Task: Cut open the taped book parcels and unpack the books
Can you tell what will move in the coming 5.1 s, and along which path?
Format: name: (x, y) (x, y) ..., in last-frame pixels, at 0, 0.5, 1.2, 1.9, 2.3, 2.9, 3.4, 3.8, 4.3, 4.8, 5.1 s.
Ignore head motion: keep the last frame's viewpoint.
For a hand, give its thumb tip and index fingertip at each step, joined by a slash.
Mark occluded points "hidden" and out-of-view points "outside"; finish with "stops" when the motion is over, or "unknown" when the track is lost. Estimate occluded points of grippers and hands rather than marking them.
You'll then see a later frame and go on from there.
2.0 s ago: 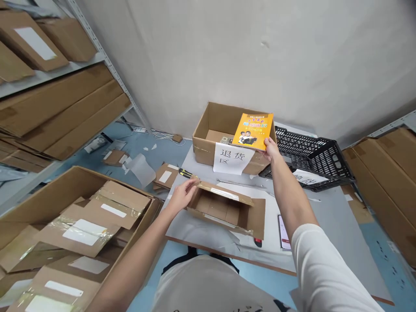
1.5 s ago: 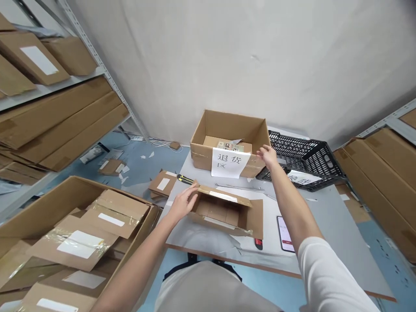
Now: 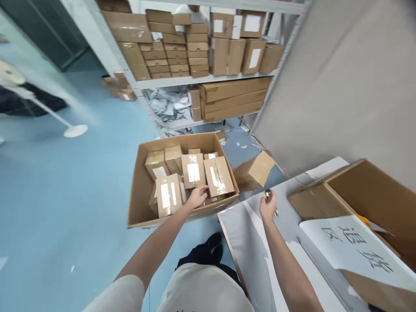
taped cardboard parcel with white labels: (168, 195) (168, 195) (171, 196) (169, 191) (165, 180) (215, 186) (306, 279) (314, 300) (309, 294) (311, 298) (312, 297)
left hand: (207, 195)/(209, 186) (154, 189)/(155, 187) unknown
right hand: (262, 196)/(271, 189) (200, 196)/(202, 188) (177, 186)/(179, 183) (176, 184)/(177, 181) (174, 172)/(173, 169) (231, 191)/(229, 184) (339, 308)/(327, 291) outside outside outside outside

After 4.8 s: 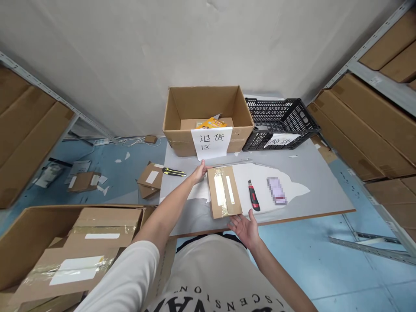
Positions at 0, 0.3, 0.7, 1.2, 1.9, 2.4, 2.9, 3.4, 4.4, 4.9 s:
taped cardboard parcel with white labels: (224, 192) (222, 193) (216, 192) (215, 192) (215, 192) (217, 196) (215, 191) (215, 191) (215, 190) (215, 193)
left hand: (203, 162)/(212, 166) (191, 172)/(201, 176) (180, 205)/(193, 201) (193, 213)/(192, 201) (196, 209)/(198, 203) (194, 197)/(195, 189) (197, 190)/(199, 188) (192, 198)/(193, 193) (196, 207)/(198, 204) (196, 189)/(194, 195)
right hand: (251, 210)/(236, 211) (249, 198)/(238, 200) (240, 181)/(232, 185) (243, 192)/(237, 186) (235, 207)/(232, 197) (238, 193)/(236, 193) (234, 187)/(233, 192) (241, 195)/(239, 191) (235, 205)/(233, 201) (236, 189)/(238, 197)

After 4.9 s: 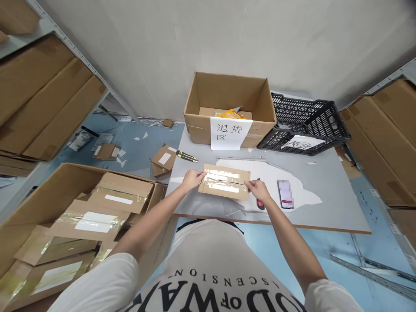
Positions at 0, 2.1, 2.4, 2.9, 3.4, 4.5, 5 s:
red and black utility knife: (260, 202) (260, 202) (260, 202) (260, 202) (260, 202) (259, 189) (255, 166)
left hand: (206, 175)/(204, 180) (205, 178)/(205, 177) (204, 200)/(204, 188) (205, 195)/(206, 187) (206, 171)/(205, 178) (212, 189)/(213, 177) (215, 195)/(217, 183)
right hand: (245, 182)/(246, 191) (246, 181)/(243, 182) (241, 204)/(243, 190) (240, 200)/(240, 192) (245, 176)/(244, 184) (255, 199)/(262, 193) (256, 177)/(255, 165)

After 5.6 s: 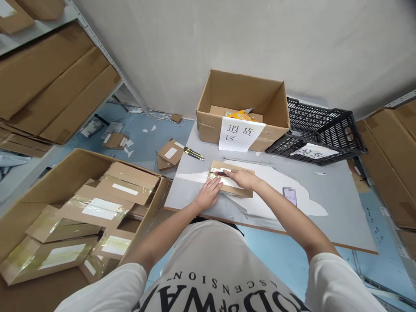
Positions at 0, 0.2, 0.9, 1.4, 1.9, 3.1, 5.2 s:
red and black utility knife: (222, 173) (226, 172) (239, 172) (263, 175) (276, 181) (273, 193) (279, 182)
left hand: (218, 197)/(224, 184) (218, 197)/(224, 184) (214, 191)/(223, 185) (213, 191)/(223, 185) (214, 191)/(223, 184) (227, 196)/(226, 167) (211, 187)/(207, 176)
right hand: (235, 178)/(223, 171) (236, 177)/(222, 171) (237, 180)/(225, 173) (266, 184)/(250, 180) (290, 194)/(267, 185) (267, 198)/(266, 189) (267, 181)/(264, 179)

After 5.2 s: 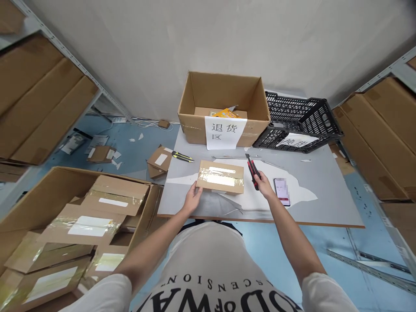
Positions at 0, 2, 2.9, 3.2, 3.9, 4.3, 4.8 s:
red and black utility knife: (254, 172) (246, 160) (254, 161) (251, 185) (248, 192) (249, 194) (251, 195)
left hand: (201, 187)/(197, 177) (208, 196)/(209, 198) (205, 186)/(206, 185) (200, 167)/(199, 167) (207, 169)/(201, 159) (214, 175)/(210, 163) (212, 173)/(209, 163)
right hand: (255, 174)/(253, 172) (246, 163)/(245, 161) (254, 162)/(252, 163) (252, 187)/(251, 185) (248, 198)/(248, 194) (249, 198)/(248, 196) (252, 198)/(250, 197)

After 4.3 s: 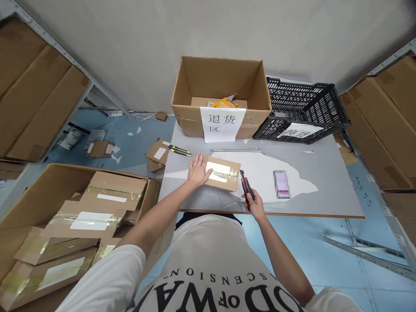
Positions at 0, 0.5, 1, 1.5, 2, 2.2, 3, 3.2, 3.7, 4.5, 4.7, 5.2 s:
red and black utility knife: (247, 189) (248, 184) (247, 201) (251, 202) (249, 185) (248, 179) (232, 185) stops
left hand: (212, 170)/(207, 157) (210, 168)/(206, 157) (210, 168)/(206, 157) (204, 167)/(205, 157) (197, 175)/(196, 163) (197, 177)/(195, 166) (206, 192)/(209, 181) (209, 196)/(211, 181) (210, 198)/(211, 181) (209, 199)/(211, 182) (206, 196)/(210, 180) (190, 187)/(198, 163)
right hand: (247, 193)/(246, 190) (251, 193)/(249, 191) (252, 208)/(248, 206) (258, 204)/(256, 199) unknown

